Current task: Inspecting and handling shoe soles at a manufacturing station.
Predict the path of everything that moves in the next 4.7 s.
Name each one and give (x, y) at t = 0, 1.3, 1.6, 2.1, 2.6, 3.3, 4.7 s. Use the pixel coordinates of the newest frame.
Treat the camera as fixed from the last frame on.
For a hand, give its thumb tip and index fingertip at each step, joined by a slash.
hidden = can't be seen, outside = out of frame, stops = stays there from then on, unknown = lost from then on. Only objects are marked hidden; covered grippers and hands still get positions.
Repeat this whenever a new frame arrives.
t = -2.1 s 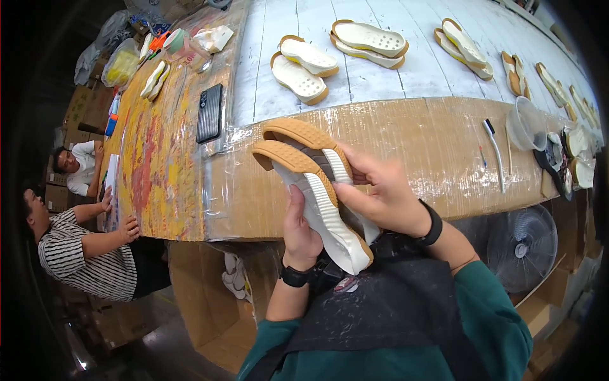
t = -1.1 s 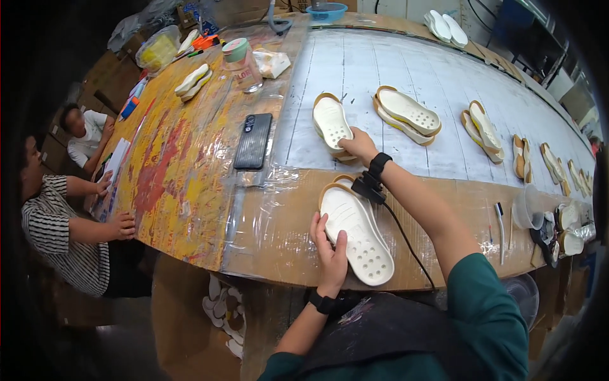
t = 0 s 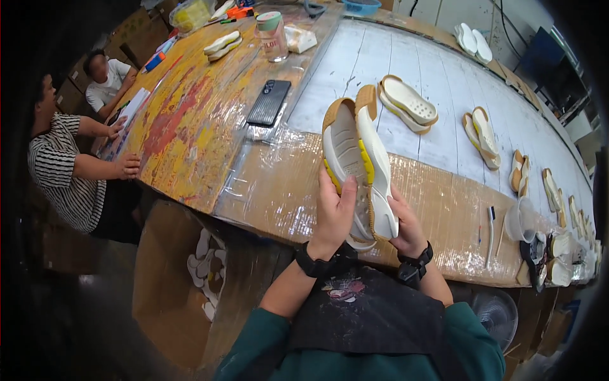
pair of white and tan shoe soles: (360, 167) (360, 195) (363, 200) (360, 212) (334, 219) (349, 189) hidden
pair of white and tan shoe soles: (407, 103) (407, 103) (407, 103) (407, 103) (407, 103) (407, 103) (362, 155)
left hand: (352, 176)/(343, 153) (312, 194)/(347, 168) (322, 204)/(351, 181) (332, 209)/(352, 193) (327, 200)/(350, 176) (343, 192)/(319, 174) (361, 170)/(343, 138)
right hand: (387, 197)/(375, 176) (372, 262)/(391, 211) (374, 268)/(390, 231) (387, 252)/(392, 205) (405, 238)/(389, 221) (368, 211)/(362, 192) (413, 196)/(401, 160)

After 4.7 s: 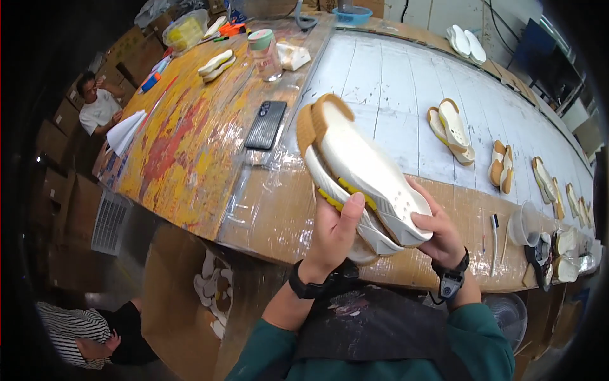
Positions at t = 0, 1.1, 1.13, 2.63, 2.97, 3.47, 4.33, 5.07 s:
pair of white and tan shoe soles: (362, 255) (362, 255) (362, 255) (362, 255) (362, 255) (357, 225) (336, 228) (377, 235)
pair of white and tan shoe soles: hidden (412, 222) (412, 222) (412, 222) (412, 222) (344, 227) (309, 242) (362, 248)
pair of white and tan shoe soles: (360, 179) (390, 233) (389, 236) (380, 255) (355, 215) (290, 217) (270, 243) (317, 242)
left hand: (358, 198)/(339, 165) (348, 240)/(344, 193) (347, 240)/(344, 193) (327, 239)/(347, 213) (307, 207)/(332, 190) (283, 209)/(307, 202) (284, 241)/(293, 239) (322, 243)/(332, 228)
right hand: (412, 219)/(400, 180) (384, 285)/(415, 197) (385, 284)/(415, 198) (400, 289)/(401, 194) (411, 223)/(398, 203) (364, 219)/(358, 202) (341, 236)/(339, 210) (377, 240)/(371, 217)

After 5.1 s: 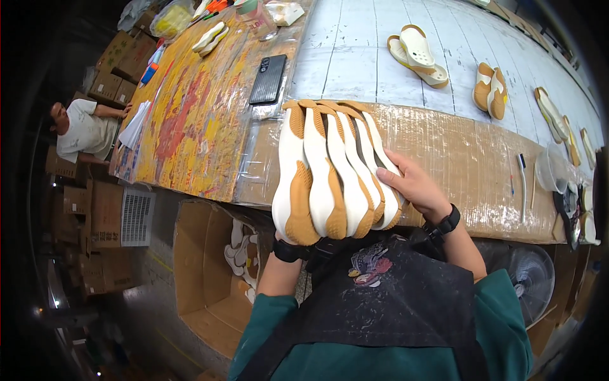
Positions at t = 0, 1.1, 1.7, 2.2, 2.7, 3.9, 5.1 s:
pair of white and tan shoe soles: (417, 56) (417, 56) (381, 56) (364, 61) (327, 128) (320, 145) (336, 150)
pair of white and tan shoe soles: (490, 90) (490, 90) (490, 90) (490, 90) (490, 90) (490, 90) (435, 71)
left hand: (320, 178)/(325, 159) (257, 189)/(256, 183) (307, 170)/(307, 164) (311, 167)/(310, 162) (332, 140)/(316, 119) (301, 145)/(323, 131) (320, 157)/(300, 139)
right hand: (377, 170)/(371, 149) (301, 122)/(299, 124) (410, 56)/(408, 54) (369, 67)/(372, 66) (375, 164)/(357, 140) (342, 182)/(365, 125) (419, 79)/(435, 64)

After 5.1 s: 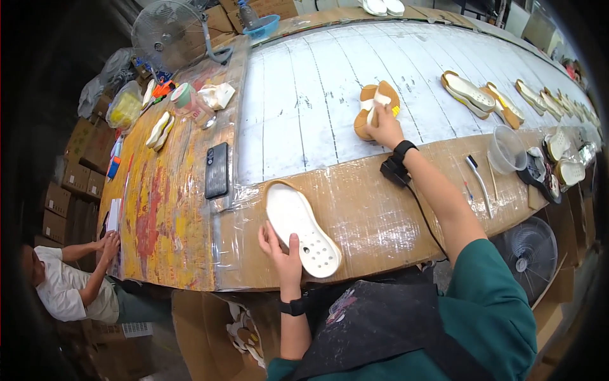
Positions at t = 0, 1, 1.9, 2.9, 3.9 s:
pair of white and tan shoe soles: (377, 109) (276, 228) (319, 259) (361, 246) (314, 246)
left hand: (290, 237)/(267, 224) (267, 240)/(287, 209) (301, 255)/(309, 229) (352, 268)/(318, 235) (297, 242)/(317, 219)
right hand: (365, 123)/(376, 102) (348, 263)/(329, 198) (340, 249)/(327, 207) (380, 238)/(362, 224) (349, 288)/(354, 212)

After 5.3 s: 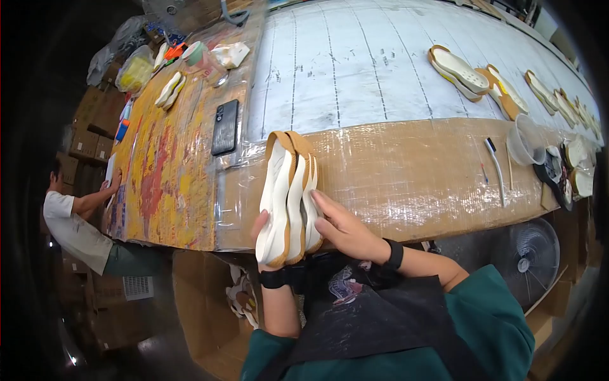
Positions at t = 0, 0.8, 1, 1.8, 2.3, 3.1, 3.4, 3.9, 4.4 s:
pair of white and tan shoe soles: (308, 195) (361, 207) (363, 210) (357, 203) (283, 211) hidden hidden hidden hidden
pair of white and tan shoe soles: (282, 198) (317, 193) (317, 196) (317, 209) (317, 262) hidden hidden hidden hidden
left hand: (258, 213)/(281, 194) (316, 236)/(288, 203) (309, 233)/(284, 206) (291, 216)/(301, 191) (266, 228)/(285, 204) (222, 224)/(229, 222) (277, 157)/(285, 164) (306, 158)/(309, 156) (294, 157)/(297, 152)
right hand: (316, 224)/(314, 192) (375, 211)/(347, 202) (377, 216)/(348, 206) (363, 192)/(342, 196) (317, 228)/(305, 201) (332, 166)/(320, 168) (366, 111)/(360, 113) (373, 117)/(369, 117) (374, 119)/(371, 118)

